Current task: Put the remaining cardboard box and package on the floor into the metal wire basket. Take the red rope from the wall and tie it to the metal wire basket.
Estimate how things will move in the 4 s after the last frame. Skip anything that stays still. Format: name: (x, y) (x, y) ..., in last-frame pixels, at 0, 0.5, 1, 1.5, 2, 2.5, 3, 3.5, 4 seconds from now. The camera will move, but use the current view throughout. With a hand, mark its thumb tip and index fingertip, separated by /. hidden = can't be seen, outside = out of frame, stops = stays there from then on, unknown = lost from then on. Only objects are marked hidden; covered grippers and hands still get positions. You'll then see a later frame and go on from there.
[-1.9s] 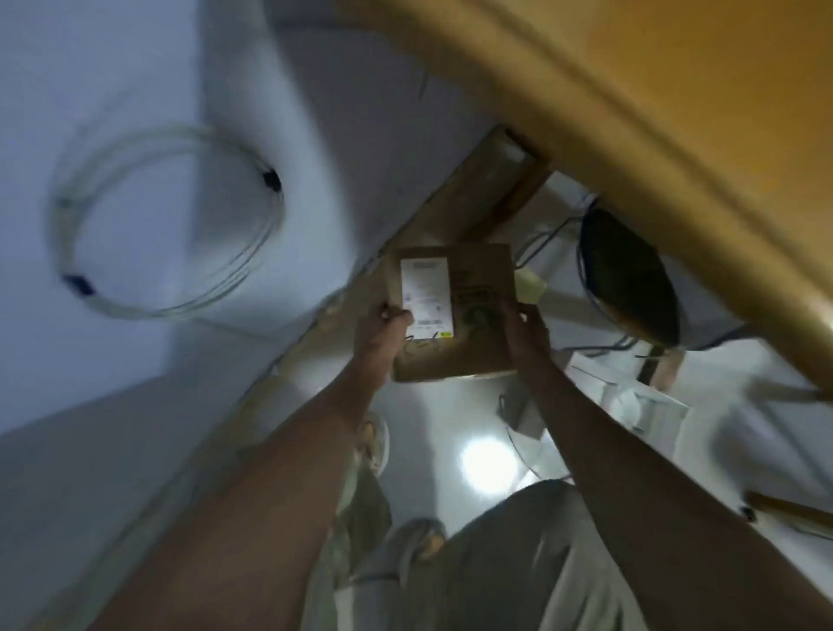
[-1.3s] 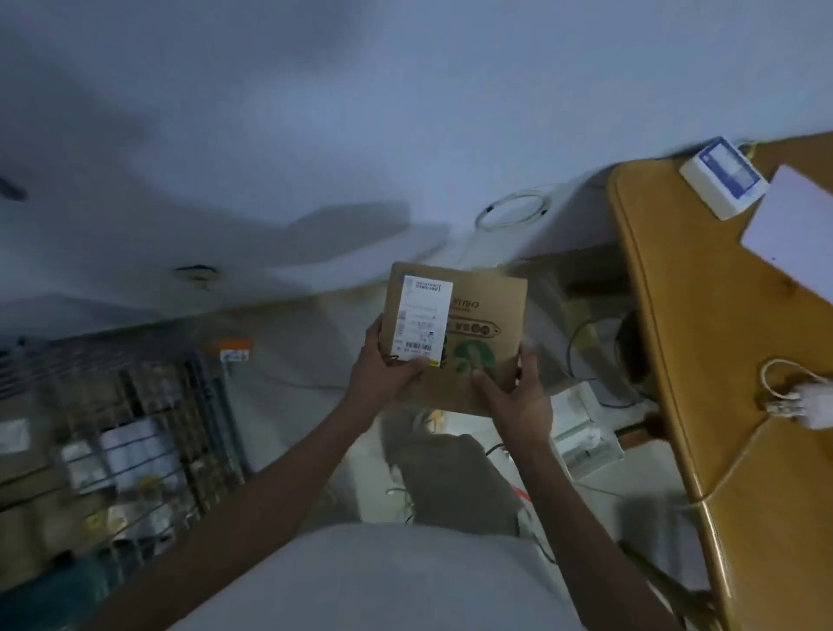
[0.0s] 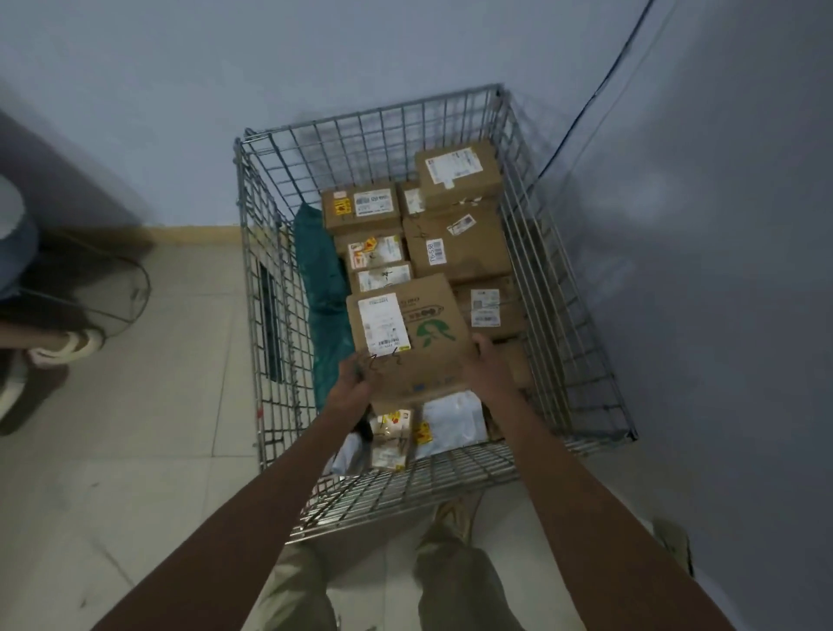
cardboard box with green logo and white label: (411, 341) (304, 373) stops
left hand: (383, 372)/(370, 359) (331, 384)/(333, 361) (436, 517)/(479, 442) unknown
right hand: (464, 349)/(466, 341) (459, 413)/(456, 424) outside unknown

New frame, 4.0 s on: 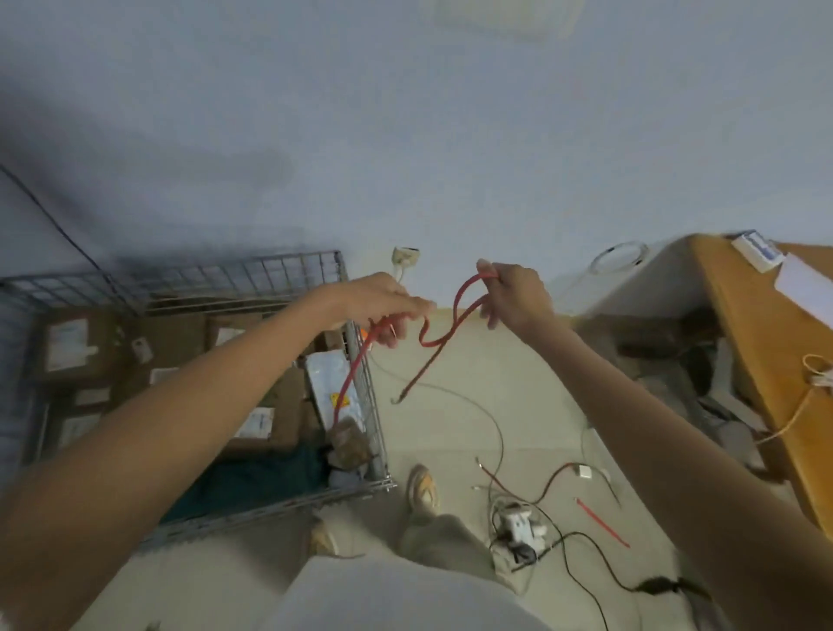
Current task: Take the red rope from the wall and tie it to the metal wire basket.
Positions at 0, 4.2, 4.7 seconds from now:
red rope with metal hooks: (429, 338) (234, 319) outside
left hand: (433, 309)/(410, 322) (179, 309)/(139, 297) outside
right hand: (478, 261)/(484, 297) (312, 334)/(325, 347) outside

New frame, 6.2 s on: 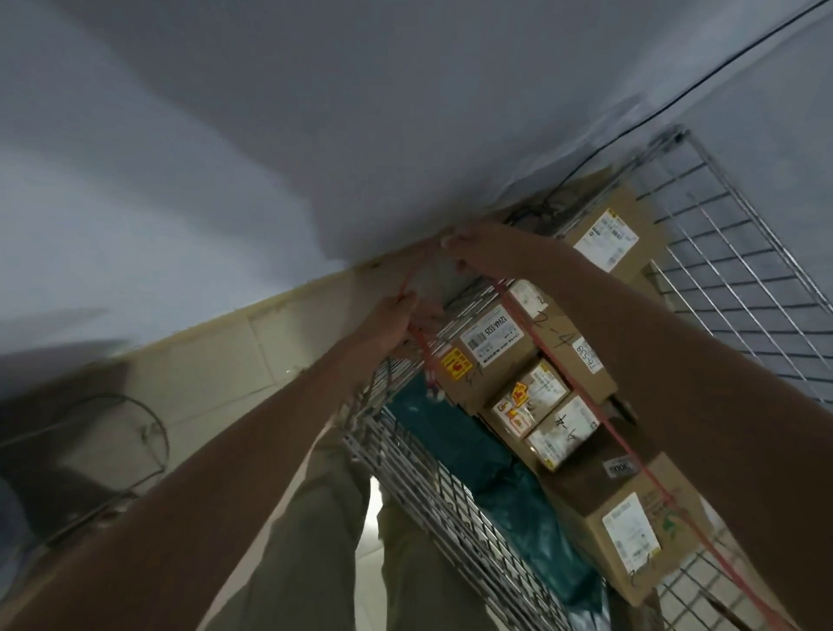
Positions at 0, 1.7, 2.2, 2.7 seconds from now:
red rope with metal hooks: (553, 358) (597, 349) (599, 371) (543, 368)
left hand: (415, 294)/(437, 318) (446, 353)/(448, 349) (442, 364)/(444, 361) (430, 379)/(444, 364)

